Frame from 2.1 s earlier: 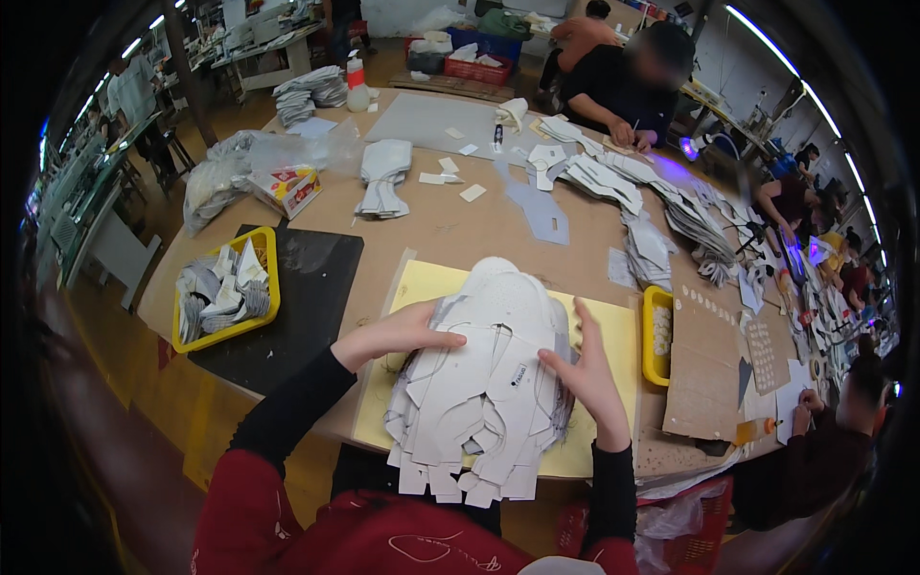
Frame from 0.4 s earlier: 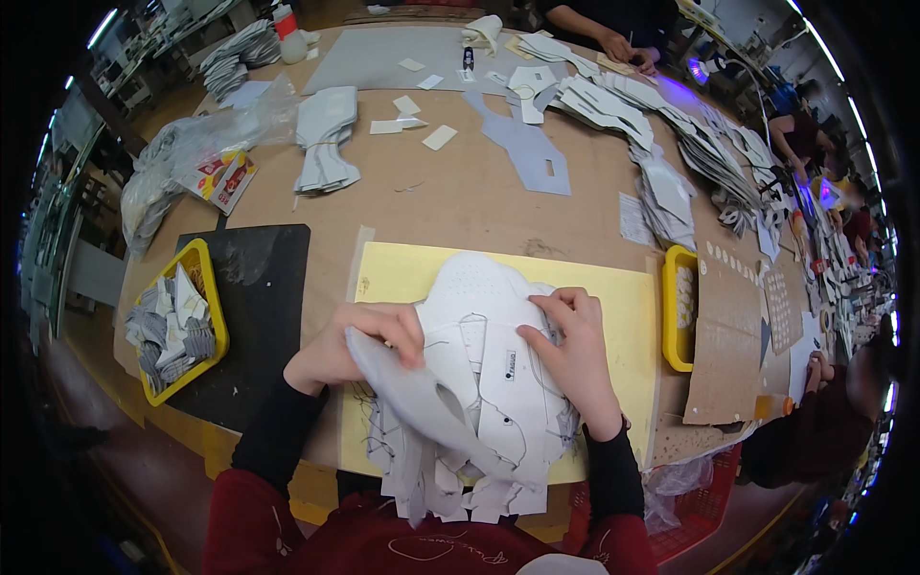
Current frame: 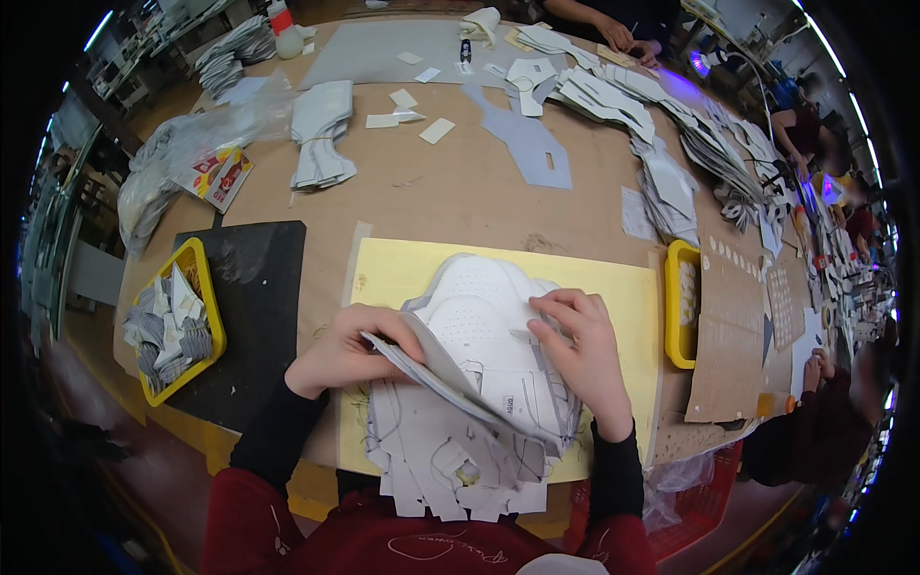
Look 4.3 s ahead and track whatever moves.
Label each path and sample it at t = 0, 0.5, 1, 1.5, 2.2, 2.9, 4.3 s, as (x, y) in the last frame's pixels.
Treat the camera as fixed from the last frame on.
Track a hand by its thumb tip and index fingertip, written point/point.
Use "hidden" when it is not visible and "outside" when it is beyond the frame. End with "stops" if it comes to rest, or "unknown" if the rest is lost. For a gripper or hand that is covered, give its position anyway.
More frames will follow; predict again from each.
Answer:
stack of white shoe uppers: (453, 417) (458, 412) (437, 435) (457, 439) (455, 433) (477, 438) (483, 427)
left hand: (407, 374)/(416, 360) (418, 370)/(431, 362) (389, 400)/(428, 367) (407, 397)/(431, 390) (390, 408)/(412, 396) (403, 406)/(429, 410) (417, 425)/(445, 372)
right hand: (533, 340)/(531, 319) (515, 376)/(513, 363) (513, 363)/(512, 343) (529, 328)/(534, 299) (550, 346)/(546, 319) (550, 372)/(558, 342) (506, 470)/(520, 423)

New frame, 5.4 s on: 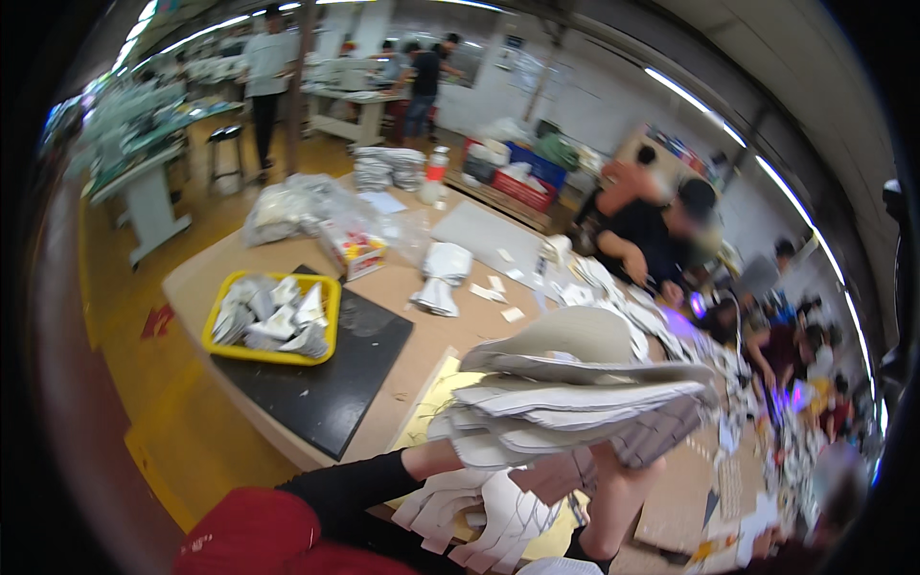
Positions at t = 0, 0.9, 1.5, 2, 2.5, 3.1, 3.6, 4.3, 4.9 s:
stack of white shoe uppers: (568, 402) (490, 352) (482, 369) (454, 368) (439, 358) (428, 394) (377, 371) (386, 358) (386, 358)
stack of white and grey shoe uppers: (482, 510) (482, 510) (482, 510) (482, 510) (482, 510) (482, 510) (473, 476) (467, 479) (499, 470)
left hand: (539, 434)/(553, 413) (503, 336)/(519, 329) (495, 356)/(507, 343) (457, 332)/(496, 314) (481, 384)/(479, 347) (376, 395)/(375, 352) (368, 339)/(360, 317) (463, 436)/(454, 390) (477, 473)/(510, 417)
right hand: (588, 434)/(612, 410) (517, 384)/(580, 322) (490, 383)/(568, 323) (472, 412)/(552, 332) (480, 385)/(515, 339) (479, 418)/(506, 367) (546, 466)/(565, 439) (516, 489)/(550, 464) (515, 511)/(543, 477)

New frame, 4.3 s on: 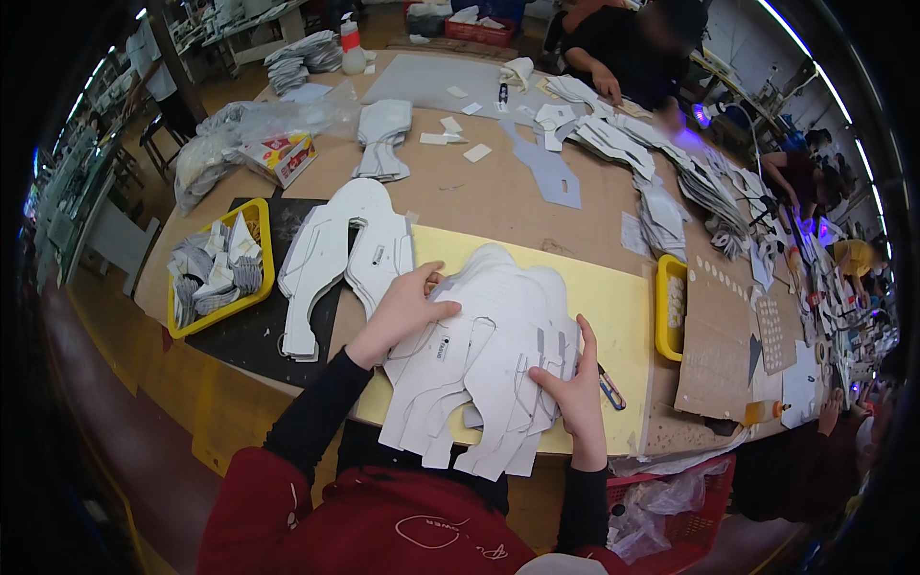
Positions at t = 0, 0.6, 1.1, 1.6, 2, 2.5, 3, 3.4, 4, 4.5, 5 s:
stack of white and grey shoe uppers: (486, 356) (512, 347) (555, 218) (489, 173) (483, 199) (490, 234) (531, 220) (528, 226) stops
left hand: (455, 317)/(436, 262) (456, 376)/(487, 290) (507, 265)/(528, 261) (464, 186)/(502, 181) (452, 191)/(492, 162) (454, 209)/(512, 179) (485, 175)/(530, 185) (489, 167)/(531, 193) (493, 170)/(528, 193) (496, 156)/(535, 201) (502, 164)/(539, 197)
right hand: (531, 370)/(568, 329) (524, 409)/(553, 357) (557, 275)/(599, 236) (515, 224)/(580, 150) (502, 237)/(610, 155) (540, 251)/(593, 167) (594, 218)/(598, 177) (587, 207)/(588, 181) (590, 224)/(580, 202) (578, 228)/(575, 207) (570, 231)/(570, 217)

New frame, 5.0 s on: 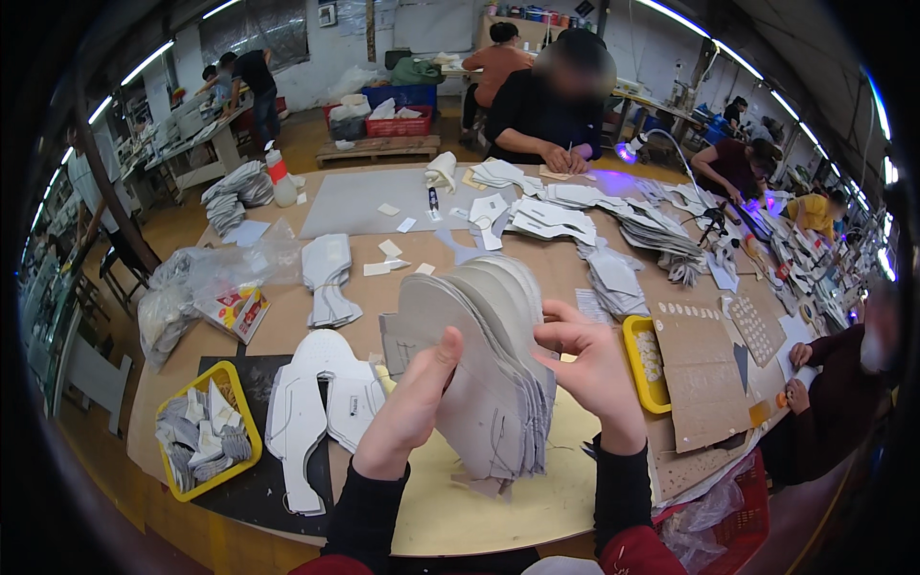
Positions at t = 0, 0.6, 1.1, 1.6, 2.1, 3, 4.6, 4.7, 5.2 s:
stack of white and grey shoe uppers: (482, 367) (526, 372) (524, 404) (483, 396) (448, 347) (463, 345) (493, 380) (488, 375) (479, 366)
single white shoe upper: hidden (578, 272) (680, 90) (355, 282) (330, 407) stops
left hand: (446, 321)/(489, 324) (547, 363)/(553, 351) (564, 393)/(595, 385) (526, 428)/(554, 397) (455, 378)/(488, 354) (471, 349)/(490, 333) (434, 341)/(487, 346) stops
right hand: (528, 351)/(524, 335) (634, 293)/(630, 288) (784, 87)/(779, 75) (483, 196)/(473, 184) (465, 265)/(462, 239) (491, 293)/(504, 257) (539, 344)/(551, 273) (541, 335)/(552, 273) (520, 339)/(522, 297)

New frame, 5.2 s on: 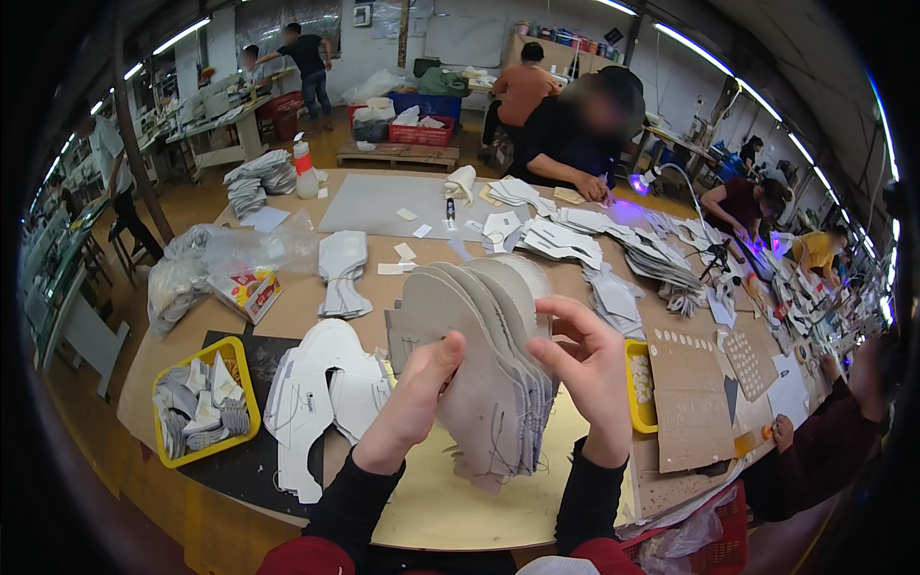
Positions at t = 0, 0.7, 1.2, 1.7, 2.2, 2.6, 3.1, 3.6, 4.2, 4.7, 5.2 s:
stack of white and grey shoe uppers: (486, 362) (490, 363) (510, 371) (515, 355) (508, 366) (483, 338) (482, 339) (479, 339) (481, 360) (481, 339) (469, 342)
single white shoe upper: hidden hidden (568, 303) (623, 169) (326, 232) (330, 365) stops
left hand: (448, 331)/(496, 346) (463, 328)/(506, 348) (526, 373)/(534, 368) (568, 385)/(549, 370) (563, 364)/(549, 367) (501, 335)/(509, 332) (471, 351)/(489, 338) (453, 365)/(480, 323) (538, 379)/(529, 366) (521, 353)/(510, 318) (494, 354)/(498, 320)
right hand: (526, 342)/(531, 305) (529, 339)/(537, 311) (605, 303)/(605, 302) (729, 111)/(719, 106) (374, 124)/(380, 116) (575, 239)/(576, 171) (527, 323)/(541, 274) (553, 330)/(547, 287) (536, 321)/(542, 268) (573, 334)/(574, 290) (515, 333)/(519, 293)

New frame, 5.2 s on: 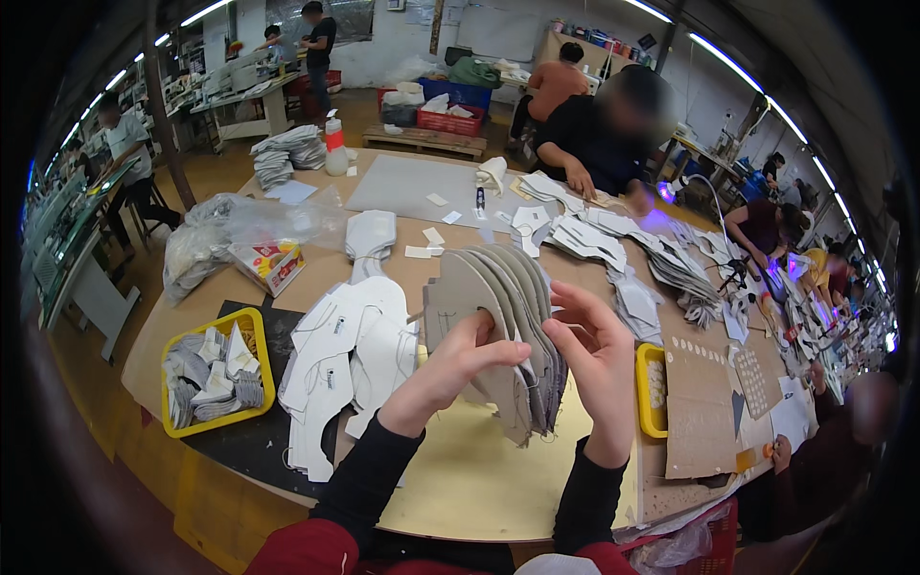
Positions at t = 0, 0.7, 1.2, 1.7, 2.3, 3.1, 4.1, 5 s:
stack of white and grey shoe uppers: (500, 331) (502, 344) (498, 346) (499, 348) (505, 352) (494, 348) (544, 340) (467, 317)
left hand: (527, 344)/(528, 311) (497, 351)/(504, 313) (499, 347)/(507, 326) (511, 358)/(516, 330) (468, 393)/(496, 333) (514, 382)/(517, 336) (569, 395)/(560, 341) (460, 270)/(506, 284)
right hand: (547, 325)/(553, 285) (562, 318)/(560, 298) (553, 321)/(551, 301) (548, 330)/(548, 305) (515, 371)/(528, 331) (546, 333)/(548, 309) (596, 319)/(609, 286) (518, 363)/(524, 300)

